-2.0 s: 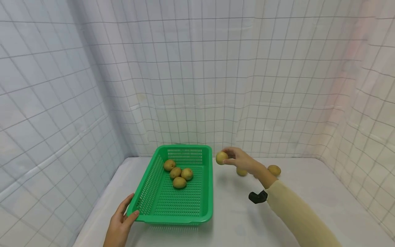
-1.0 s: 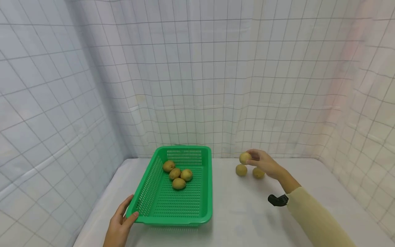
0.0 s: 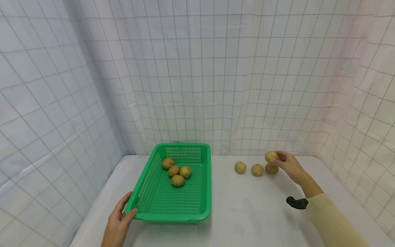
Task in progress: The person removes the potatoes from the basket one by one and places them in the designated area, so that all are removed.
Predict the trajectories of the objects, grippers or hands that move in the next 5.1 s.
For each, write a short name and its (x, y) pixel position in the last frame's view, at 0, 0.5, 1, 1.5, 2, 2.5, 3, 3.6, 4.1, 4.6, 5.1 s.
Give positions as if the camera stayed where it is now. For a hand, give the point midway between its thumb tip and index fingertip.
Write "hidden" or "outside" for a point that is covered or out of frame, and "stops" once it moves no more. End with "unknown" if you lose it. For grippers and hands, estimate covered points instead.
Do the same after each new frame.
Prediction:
yellow potato: (272, 157) (281, 162) (287, 169) stops
right hand: (265, 156) (276, 160) (284, 168) (282, 169) (282, 166) (282, 166) (281, 161) (276, 157) (266, 156) (256, 156) (245, 156)

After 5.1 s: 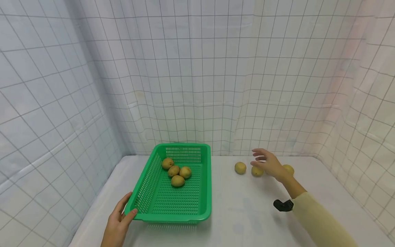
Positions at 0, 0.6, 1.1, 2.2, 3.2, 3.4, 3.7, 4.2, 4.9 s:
right hand: (245, 156) (234, 159) (225, 158) (200, 153) (177, 148) (174, 149) (169, 156) (163, 171) (168, 180)

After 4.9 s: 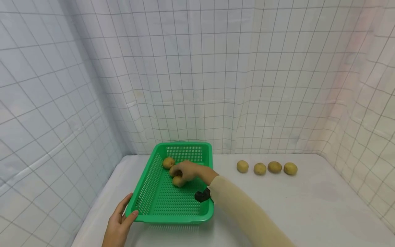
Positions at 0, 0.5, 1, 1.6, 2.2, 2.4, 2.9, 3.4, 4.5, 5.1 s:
oval brownish potato: (178, 181) (179, 182) (177, 179) (175, 169) (182, 164) (184, 164) (191, 163) (198, 164) (216, 165) (226, 173)
right hand: (169, 180) (172, 184) (167, 178) (165, 169) (173, 165) (174, 165) (181, 164) (188, 165) (206, 165) (216, 173)

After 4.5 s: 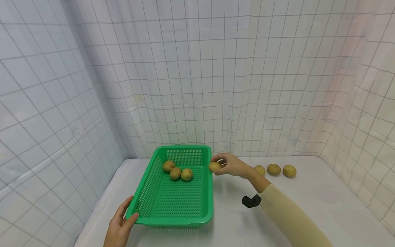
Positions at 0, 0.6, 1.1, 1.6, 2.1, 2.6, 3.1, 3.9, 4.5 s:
oval brownish potato: (215, 167) (225, 175) (234, 179) (243, 185) stops
right hand: (206, 167) (216, 175) (224, 179) (234, 185) (234, 186) (236, 182) (233, 178) (229, 174) (222, 172)

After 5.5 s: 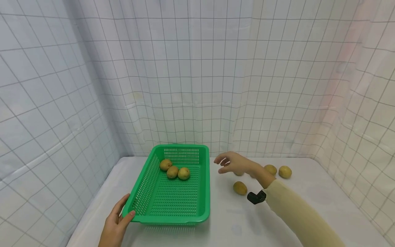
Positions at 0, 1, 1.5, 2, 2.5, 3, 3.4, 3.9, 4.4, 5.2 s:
round yellow potato: (184, 174) (184, 174) (184, 174) (184, 174) (184, 174) (184, 174) (184, 173) (184, 173) (182, 174) (176, 169)
right hand: (210, 167) (192, 163) (180, 163) (172, 167) (165, 167) (169, 169) (173, 172) (176, 174) (172, 175) (167, 171)

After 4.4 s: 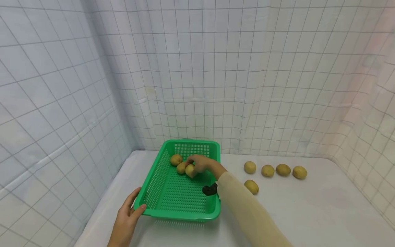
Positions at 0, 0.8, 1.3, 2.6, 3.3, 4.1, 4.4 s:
round yellow potato: (191, 170) (186, 165) (190, 161) (205, 159) (211, 160) (221, 162) (222, 163)
right hand: (182, 171) (177, 166) (181, 162) (196, 159) (201, 160) (211, 161) (212, 162)

